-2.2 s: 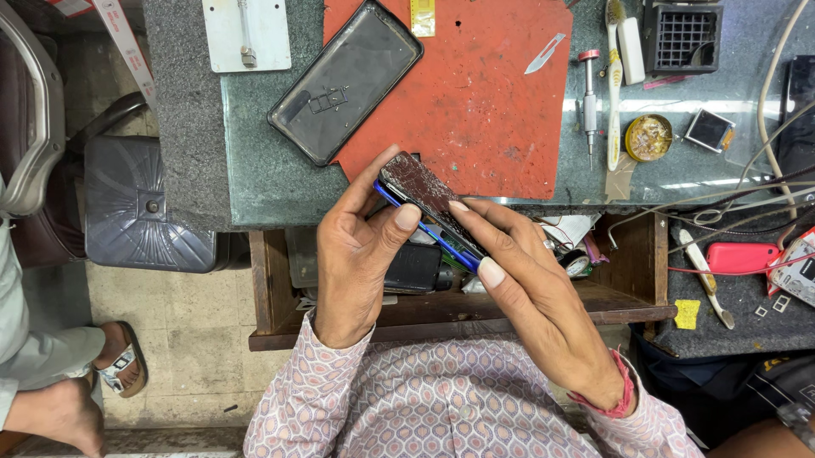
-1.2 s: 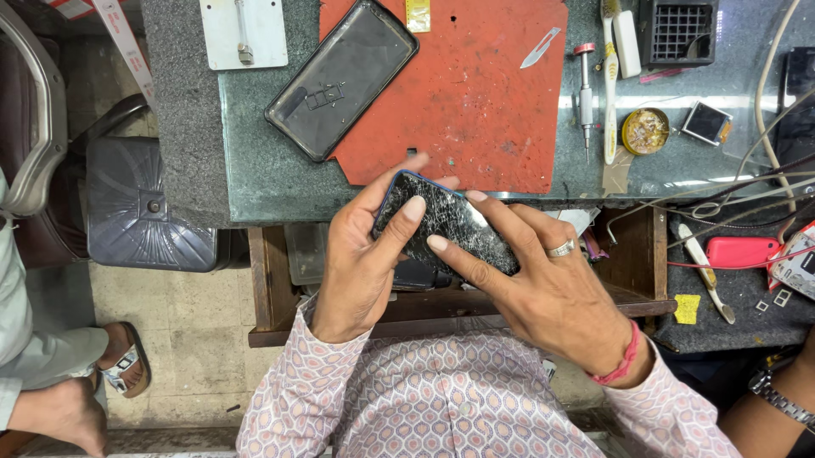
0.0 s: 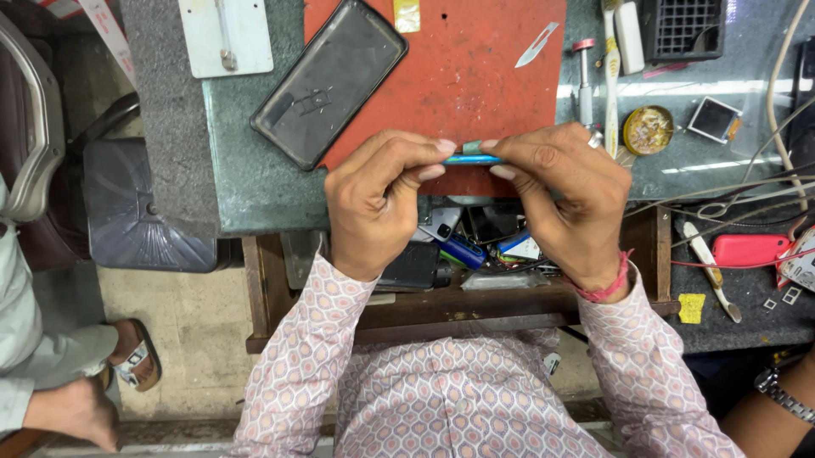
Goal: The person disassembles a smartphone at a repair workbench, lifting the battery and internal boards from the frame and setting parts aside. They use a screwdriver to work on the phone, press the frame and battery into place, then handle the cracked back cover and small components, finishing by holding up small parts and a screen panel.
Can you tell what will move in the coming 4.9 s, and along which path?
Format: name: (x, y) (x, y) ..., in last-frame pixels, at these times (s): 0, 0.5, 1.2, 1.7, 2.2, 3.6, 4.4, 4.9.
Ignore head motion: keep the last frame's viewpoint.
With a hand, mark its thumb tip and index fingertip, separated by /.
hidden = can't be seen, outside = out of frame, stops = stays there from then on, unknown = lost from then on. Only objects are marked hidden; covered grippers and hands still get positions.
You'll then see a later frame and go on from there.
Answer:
blue smartphone with cracked screen: (466, 160) (492, 158) (523, 165) (524, 186) (491, 194) (477, 166) (536, 148) (567, 156)
left hand: (422, 154)/(439, 151) (455, 163)/(460, 145) (478, 175)/(505, 155) (490, 201)/(537, 169) (450, 192)/(464, 191) (455, 171)/(470, 150) (530, 163)/(543, 138) (533, 157)/(549, 136)
right hand: (503, 162)/(494, 142) (540, 160)/(541, 144) (544, 174)/(556, 147) (582, 179)/(573, 161) (516, 218)/(548, 165) (520, 176)/(489, 151) (574, 147)/(569, 139) (584, 156)/(603, 124)

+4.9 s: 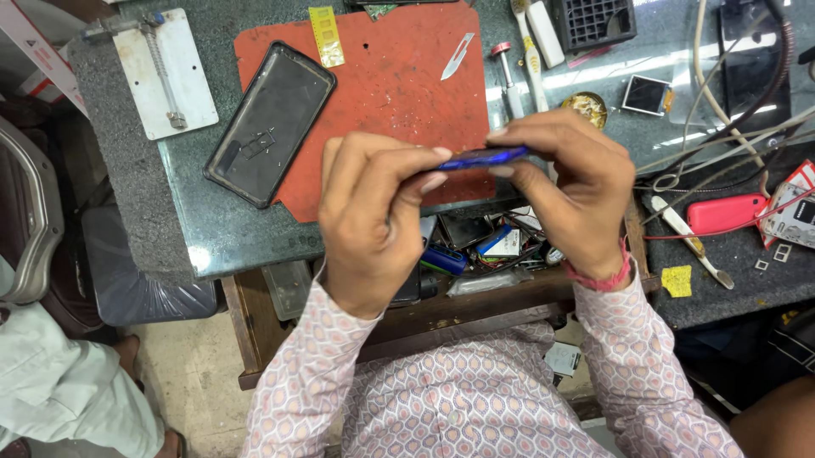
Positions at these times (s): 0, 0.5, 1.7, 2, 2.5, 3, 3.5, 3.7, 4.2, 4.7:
blue smartphone with cracked screen: (469, 159) (418, 200) (396, 177) (408, 167) (404, 159) (448, 152) (429, 151) (429, 152) (466, 183) (458, 212)
left hand: (436, 165)/(437, 146) (417, 217)/(401, 196) (365, 195)/(358, 173) (383, 186)/(382, 159) (382, 167)/(385, 164) (413, 193)/(423, 151) (446, 176)/(465, 146) (450, 168)/(468, 146) (430, 198)/(424, 158) (453, 235)/(448, 208)
right hand: (493, 155)/(496, 124) (450, 197)/(433, 178) (436, 183)/(405, 150) (444, 164)/(422, 147) (437, 154)/(411, 152) (486, 153)/(490, 137) (498, 145)/(495, 138) (498, 143)/(495, 132) (498, 189)/(506, 166) (474, 212)/(479, 191)

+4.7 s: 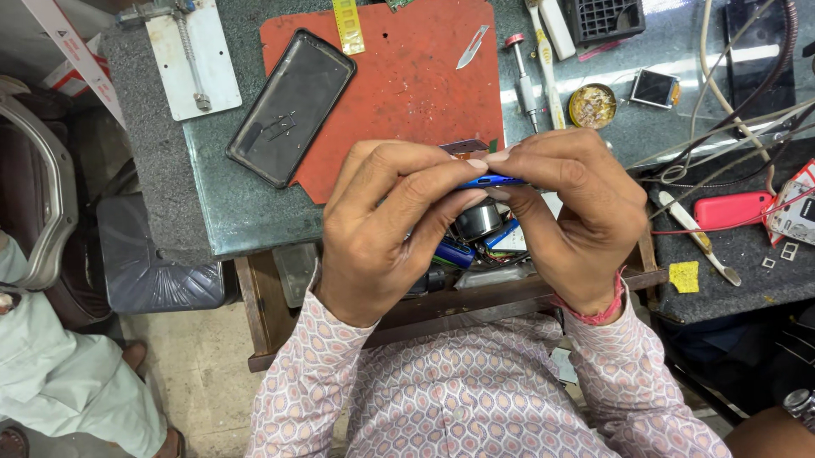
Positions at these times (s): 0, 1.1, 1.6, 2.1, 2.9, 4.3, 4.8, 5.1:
blue smartphone with cracked screen: (478, 176) (427, 135) (414, 135) stops
black phone case: (292, 108) (292, 108) (292, 108) (292, 108) (337, 67) (372, 54) stops
silver precision screwdriver with red cap: (525, 89) (525, 89) (521, 80) (495, 66) (439, 32) (427, 51) (422, 53) (417, 61)
left hand: (473, 197)/(471, 164) (391, 164)/(421, 115) (422, 175)/(430, 126) (336, 169)/(333, 138) (321, 123)/(263, 21) (360, 87)/(343, 71) (351, 88)/(345, 76) (353, 91)/(345, 78)
right hand: (493, 177)/(500, 152) (516, 112)/(514, 82) (523, 101)/(537, 80) (479, 79)/(521, 47) (428, 53)/outside (419, 64)/(456, 25) (415, 64)/(450, 27) (410, 69)/(442, 35)

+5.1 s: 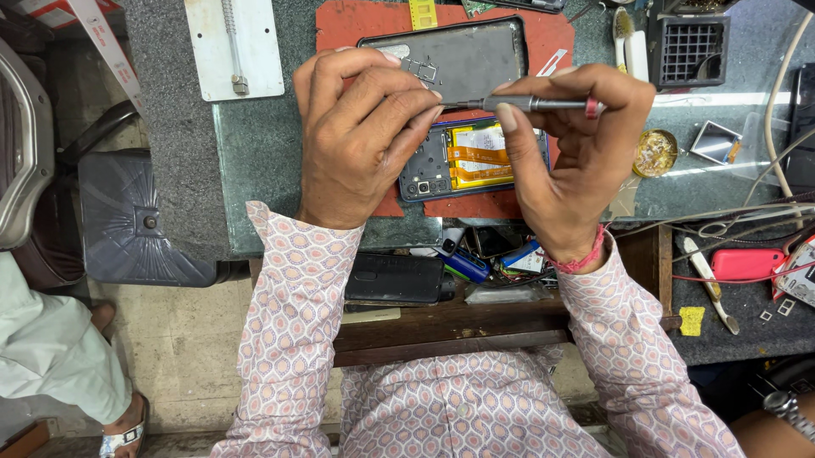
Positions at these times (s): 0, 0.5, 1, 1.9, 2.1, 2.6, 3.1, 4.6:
silver precision screwdriver with red cap: (526, 103) (504, 111) (472, 115) (452, 114) (444, 111) (454, 102) (514, 74) (515, 89)
left hand: (432, 113)/(431, 101) (405, 77)/(401, 62) (394, 80)/(387, 72) (380, 73)/(374, 70) (384, 73)/(376, 68) (379, 75)/(374, 70) (373, 71)/(370, 46) (421, 119)/(418, 108)
right hand: (510, 107)/(568, 85) (493, 119)/(540, 66) (472, 121)/(486, 74) (445, 112)/(443, 87) (453, 111)/(428, 81) (446, 103)/(433, 67) (482, 78)/(535, 27) (491, 87)/(558, 67)

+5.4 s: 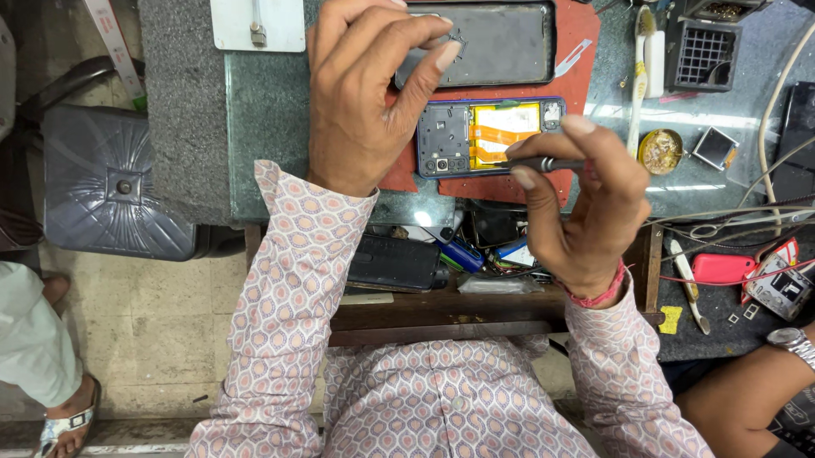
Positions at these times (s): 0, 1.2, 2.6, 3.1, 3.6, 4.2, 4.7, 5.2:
silver precision screwdriver with red cap: (541, 164) (506, 171) (534, 53) (552, 61) (565, 67) (583, 83) (486, 173) (471, 172)
left hand: (447, 55)/(440, 31) (421, 40)/(421, 25) (427, 43)/(429, 25) (470, 88)/(466, 56) (467, 81)/(462, 71) (455, 91)/(475, 47) (431, 58)/(450, 33) (430, 61)/(445, 36)
right hand: (524, 161)/(580, 125) (504, 176)/(510, 134) (518, 56)/(562, 26) (537, 59)/(608, 28) (541, 68)/(614, 40) (551, 83)/(636, 60) (474, 173)/(504, 144) (457, 173)/(478, 146)

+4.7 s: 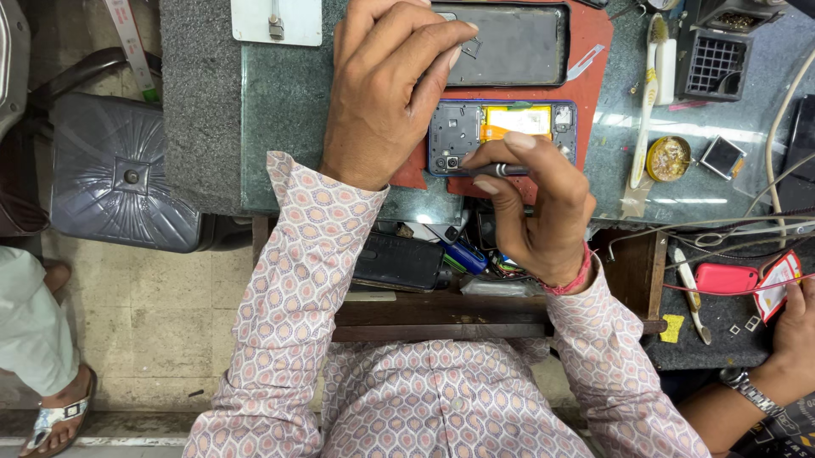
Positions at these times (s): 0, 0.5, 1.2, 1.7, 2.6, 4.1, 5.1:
black phone case: (490, 45) (488, 46) (482, 49) (484, 49) (483, 47) (501, 42) (475, 37)
silver precision screwdriver with red cap: (499, 169) (485, 168) hidden hidden (533, 60) (584, 77) (481, 79)
left hand: (449, 55)/(469, 30) (447, 58)/(464, 33) (444, 58)/(459, 35) (445, 57)/(459, 35) (448, 42)/(447, 24) (490, 109)/(478, 38) (427, 151)/(425, 120)
right hand: (486, 170)/(520, 140) (470, 170)/(494, 142) (453, 179)/(438, 149) (451, 179)/(431, 149) (526, 62)/(567, 29) (570, 78)/(647, 41) (474, 86)/(495, 30)

